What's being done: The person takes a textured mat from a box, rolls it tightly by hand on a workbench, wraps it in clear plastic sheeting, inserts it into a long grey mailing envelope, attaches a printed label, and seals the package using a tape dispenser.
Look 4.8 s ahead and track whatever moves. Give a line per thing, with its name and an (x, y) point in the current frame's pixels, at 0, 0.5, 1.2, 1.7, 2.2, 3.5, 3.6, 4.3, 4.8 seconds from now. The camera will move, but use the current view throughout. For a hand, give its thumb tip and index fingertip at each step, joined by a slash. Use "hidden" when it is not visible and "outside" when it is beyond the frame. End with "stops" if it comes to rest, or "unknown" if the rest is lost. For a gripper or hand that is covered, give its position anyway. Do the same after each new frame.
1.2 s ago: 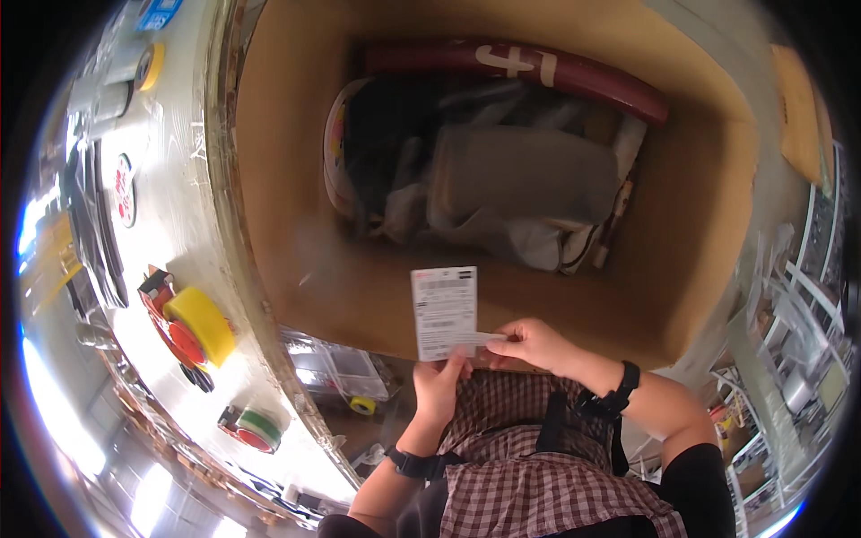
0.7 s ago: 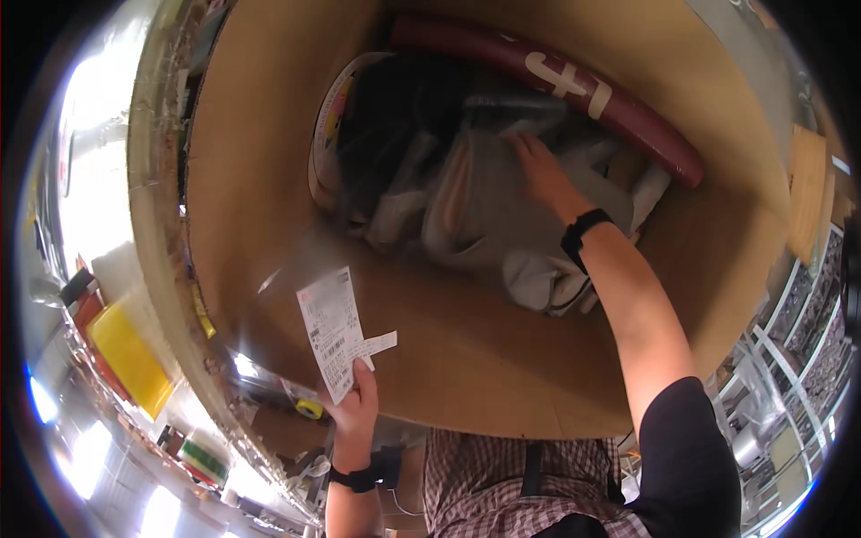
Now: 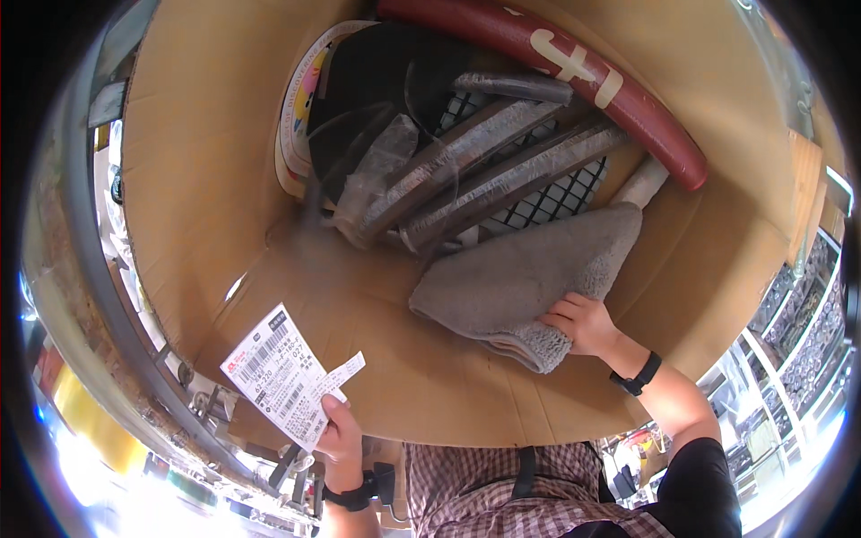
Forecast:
white shipping label with narrow paper slip: (284, 375) (284, 379) (281, 333) (279, 349) (276, 356) (257, 336) (259, 336) (268, 346) (264, 336)
folded grey textured mat: (522, 282) (533, 293) (523, 186) stops
small clear plastic packet: (382, 159) (382, 159) (382, 159) (382, 159) (387, 115) (433, 223) (428, 224) (385, 222) (385, 222)
left hand: (324, 392)/(306, 376) (321, 395)/(296, 379) (310, 372)/(320, 364) (310, 379)/(285, 355) (306, 385)/(279, 363) (292, 376)/(307, 367) (297, 375)/(309, 366) (313, 382)/(320, 373) (322, 370)/(317, 362)
right hand: (560, 332)/(545, 314) (597, 317)/(583, 293) (371, 197)/(361, 193) (388, 144)/(379, 123) (416, 78)/(425, 85) (451, 155)/(455, 142) (448, 164)/(453, 147) (365, 356)/(367, 340) (353, 341)/(360, 338)

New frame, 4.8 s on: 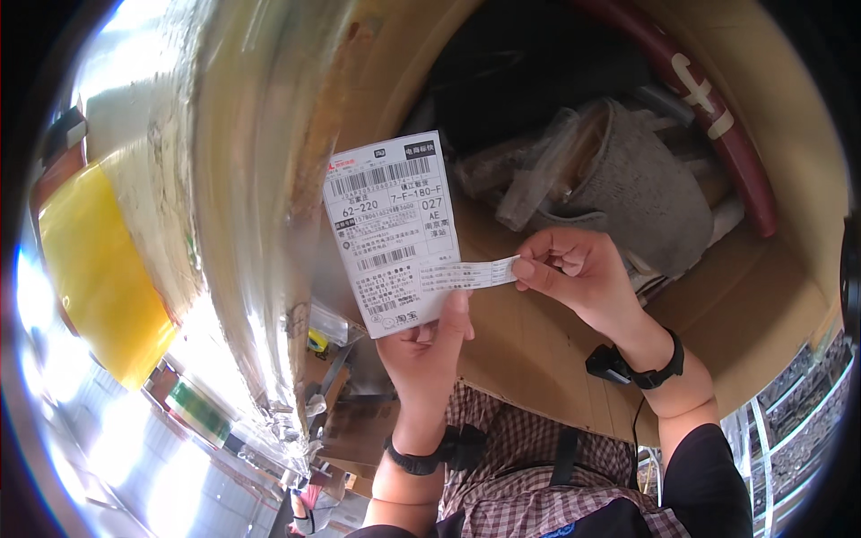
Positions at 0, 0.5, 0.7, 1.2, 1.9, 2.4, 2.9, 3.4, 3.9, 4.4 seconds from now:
white shipping label with narrow paper slip: (396, 233) (394, 225) (394, 221) (402, 218) (387, 243) (415, 251) (398, 252) (405, 244) (361, 223) (405, 186)
cartoon monster mats with black backing: (518, 74) (518, 74) (518, 74) (518, 74) (518, 74) (527, 60) (561, 60) (590, 146) (573, 148) (554, 160)
left hand: (458, 289)/(451, 280) (446, 275)/(440, 260) (443, 272)/(437, 257) (445, 259)/(439, 249) (414, 277)/(405, 266) (420, 281)/(408, 274) (407, 280)/(394, 275) (411, 275)/(397, 270) (417, 276)/(406, 261) (453, 241)/(451, 235)

